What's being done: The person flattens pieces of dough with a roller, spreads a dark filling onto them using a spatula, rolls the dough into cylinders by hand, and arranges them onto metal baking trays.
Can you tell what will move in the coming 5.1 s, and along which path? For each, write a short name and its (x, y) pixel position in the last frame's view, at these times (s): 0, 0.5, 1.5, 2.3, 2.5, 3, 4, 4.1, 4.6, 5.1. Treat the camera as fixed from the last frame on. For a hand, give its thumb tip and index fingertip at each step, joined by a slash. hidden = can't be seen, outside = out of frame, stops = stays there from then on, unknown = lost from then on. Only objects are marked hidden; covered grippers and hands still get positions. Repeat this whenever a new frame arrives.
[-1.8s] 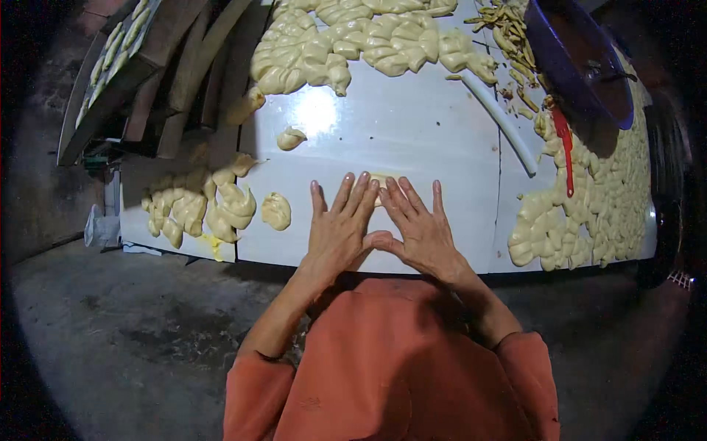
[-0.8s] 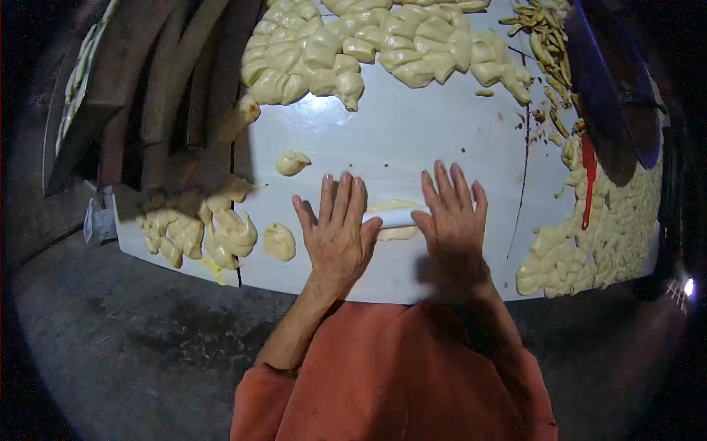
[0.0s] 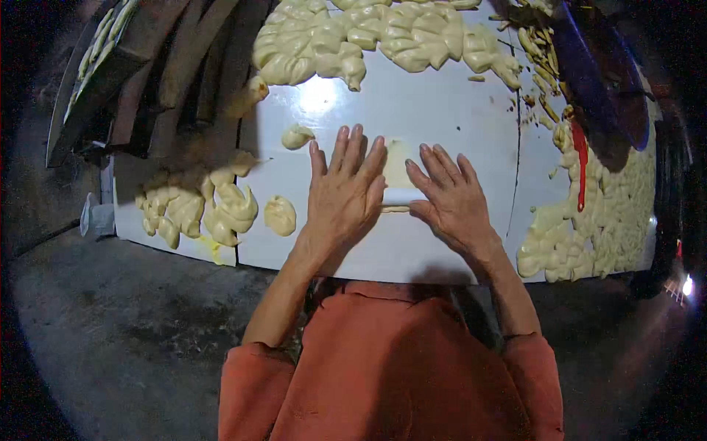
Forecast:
white rolling pin: (400, 196) (394, 206) (435, 104) (459, 124) stops
pale dough piece: hidden hidden hidden hidden hidden hidden (357, 67) (371, 72) (390, 90) (470, 184)
small dough ball: (296, 137) (296, 137) (292, 135) (250, 128) stops
left hand: (381, 184)/(378, 143) (381, 214)/(364, 174) (298, 134)/(290, 121) (254, 114)/(243, 94) (271, 102)/(264, 86) (272, 109)/(269, 100) (312, 92)/(312, 49) (335, 86)/(342, 45) (356, 73)/(370, 64) (401, 141)/(408, 109)
right hand: (412, 209)/(410, 169) (418, 217)/(411, 188) (445, 134)/(455, 111) (271, 94)/(265, 70) (273, 101)/(270, 83) (284, 92)/(277, 90) (358, 79)/(374, 67) (372, 74)/(378, 68) (380, 101)/(383, 92) (474, 184)/(469, 176)

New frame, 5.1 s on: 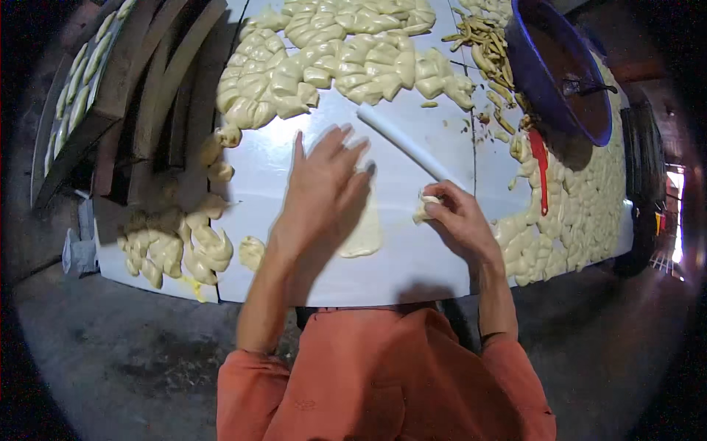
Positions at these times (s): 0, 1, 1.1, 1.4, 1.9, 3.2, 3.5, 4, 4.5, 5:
white rolling pin: (409, 148) (409, 148) (409, 148) (409, 148) (409, 136) (428, 199) (429, 230) (423, 197) (423, 152) (473, 133)
pale dough piece: (426, 207) (420, 211) (420, 207) (412, 213) (426, 205) (424, 187) (418, 197) stops
left hand: (356, 175)/(361, 144) (431, 236)/(408, 190) (430, 240)/(408, 194) (443, 264)/(420, 219) (437, 237)/(405, 196) (409, 173)/(397, 136) (408, 229)/(393, 198) (404, 192)/(381, 161) (384, 104)/(366, 71) (410, 192)/(395, 148)
right hand: (431, 207)/(427, 199) (420, 255)/(424, 204) (422, 253)/(425, 204) (417, 243)/(414, 193) (434, 159)/(435, 137) (442, 197)/(440, 163) (440, 237)/(438, 206) (434, 195)/(436, 165) (439, 168)/(434, 141) (412, 193)/(418, 148)

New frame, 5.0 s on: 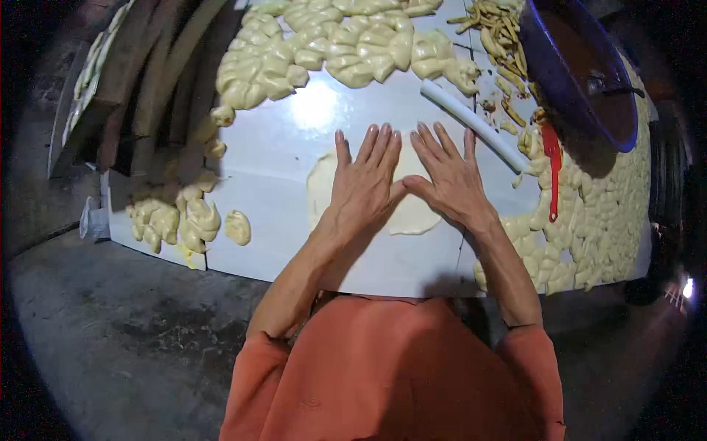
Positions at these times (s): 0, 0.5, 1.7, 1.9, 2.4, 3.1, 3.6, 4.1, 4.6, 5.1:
red spatula: (552, 165) (550, 162) (581, 101) (582, 102) (593, 106) (456, 198) (468, 189) (430, 204) (401, 210) (401, 206)
left hand: (405, 180)/(393, 133) (345, 193)/(320, 146) (307, 224)/(272, 209) (310, 222)/(274, 206) (314, 219)/(277, 203) (324, 218)/(281, 200) (323, 218)/(283, 199) (376, 256)/(340, 215) (373, 244)/(342, 201) (372, 236)/(341, 193)
right hand: (405, 181)/(418, 135) (544, 181)/(557, 174) (584, 106)/(581, 105) (585, 105)/(581, 109) (597, 107)/(593, 115) (468, 207)/(470, 196) (474, 205)/(477, 196) (435, 218)/(436, 212) (407, 225)/(412, 212) (410, 220)/(413, 212)

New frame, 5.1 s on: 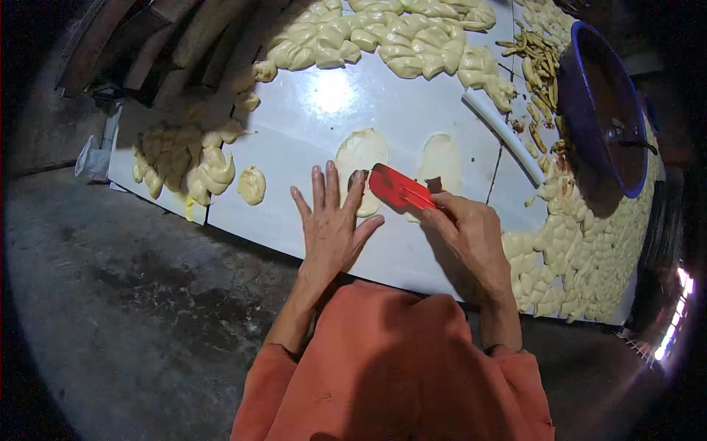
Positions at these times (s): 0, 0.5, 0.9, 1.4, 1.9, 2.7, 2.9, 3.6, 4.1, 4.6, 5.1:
red spatula: (420, 197) (415, 200) (495, 168) (610, 190) (568, 190) stops
banana slice: hidden hidden hidden hidden hidden (528, 135) (532, 134) (438, 200) (431, 200) (428, 200) hidden
left hand: (383, 223)/(362, 174) (373, 236)/(363, 192) (362, 238)/(352, 197) (351, 232)/(346, 199) (346, 233)/(343, 212) (344, 233)/(337, 212) (344, 234)/(338, 213) (425, 219)/(433, 199) (431, 206)/(434, 201) (401, 227)/(407, 216) (404, 184)/(406, 176)
right hand: (429, 211)/(431, 205) (424, 209)/(426, 202) (503, 191)/(499, 192) (609, 213)/(615, 199) (564, 200)/(573, 197) (534, 144)/(535, 147) (539, 145)/(538, 145) (447, 207)/(447, 200) (506, 196)/(507, 187) (443, 235)/(451, 221) (456, 198)/(455, 189)

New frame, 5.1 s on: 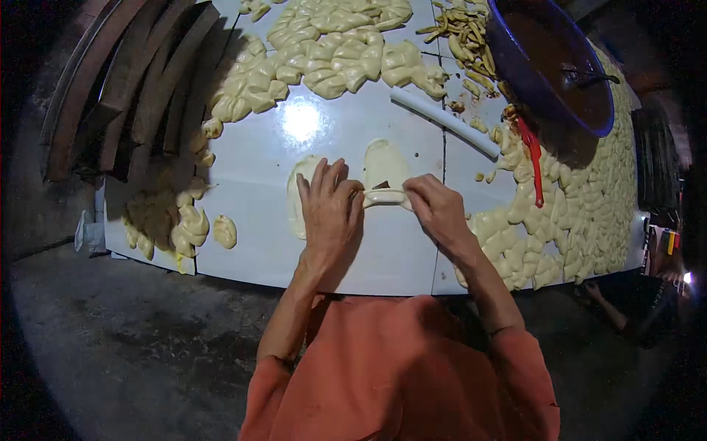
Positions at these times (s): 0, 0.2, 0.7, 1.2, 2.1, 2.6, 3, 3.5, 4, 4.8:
pale dough piece: (384, 179) (381, 178) (383, 172) (384, 168) (383, 165) (382, 155) (379, 149) (384, 143) (409, 203) (400, 206)
banana slice: hidden hidden hidden hidden hidden hidden hidden hidden (497, 137) (482, 172)
left hand: (358, 199)/(359, 190) (361, 207)/(370, 194) (370, 198)/(365, 184) (368, 193)/(370, 180) (384, 187)/(377, 145) (363, 178)/(368, 161) (365, 166)/(365, 149) (371, 160)/(372, 141) (386, 211)/(387, 193) (462, 181)/(459, 175)
right hand: (411, 197)/(409, 189) (407, 204)/(403, 190) (403, 188)/(408, 180) (402, 189)/(407, 179) (383, 187)/(390, 146) (402, 179)/(404, 163) (403, 162)/(400, 141) (400, 161)/(394, 140) (416, 218)/(414, 200) (483, 180)/(486, 175)

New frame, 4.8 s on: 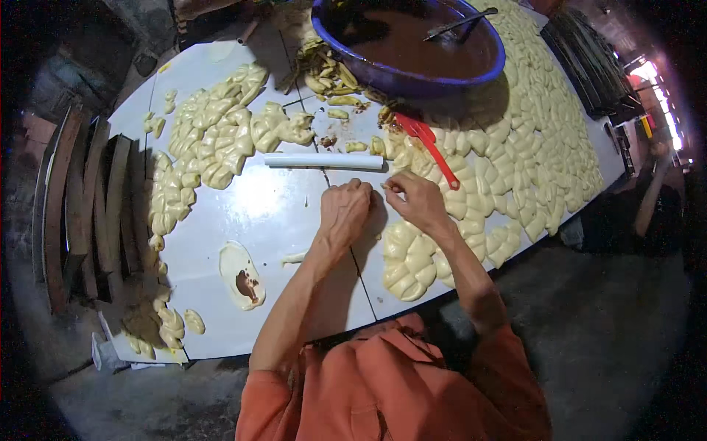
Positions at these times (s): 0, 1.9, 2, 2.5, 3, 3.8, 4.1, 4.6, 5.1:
pale dough piece: (241, 276) (259, 261) (258, 261) (257, 257) (257, 257) (257, 253) (255, 248) (250, 240) (246, 235)
left hand: (366, 202)/(362, 197) (235, 291)/(234, 287) (235, 295)/(234, 287) (232, 283)/(230, 276) (240, 288)/(233, 276) (241, 281)/(223, 253) (233, 275)/(225, 262) (222, 255)/(216, 242) (222, 253)/(216, 240)
right hand: (387, 191)/(389, 184) (270, 276)/(266, 268) (269, 280)/(262, 270) (261, 267)/(265, 259) (264, 276)/(258, 264) (262, 270)/(248, 247) (259, 263)/(250, 248) (252, 246)/(243, 231) (243, 242)/(240, 228)

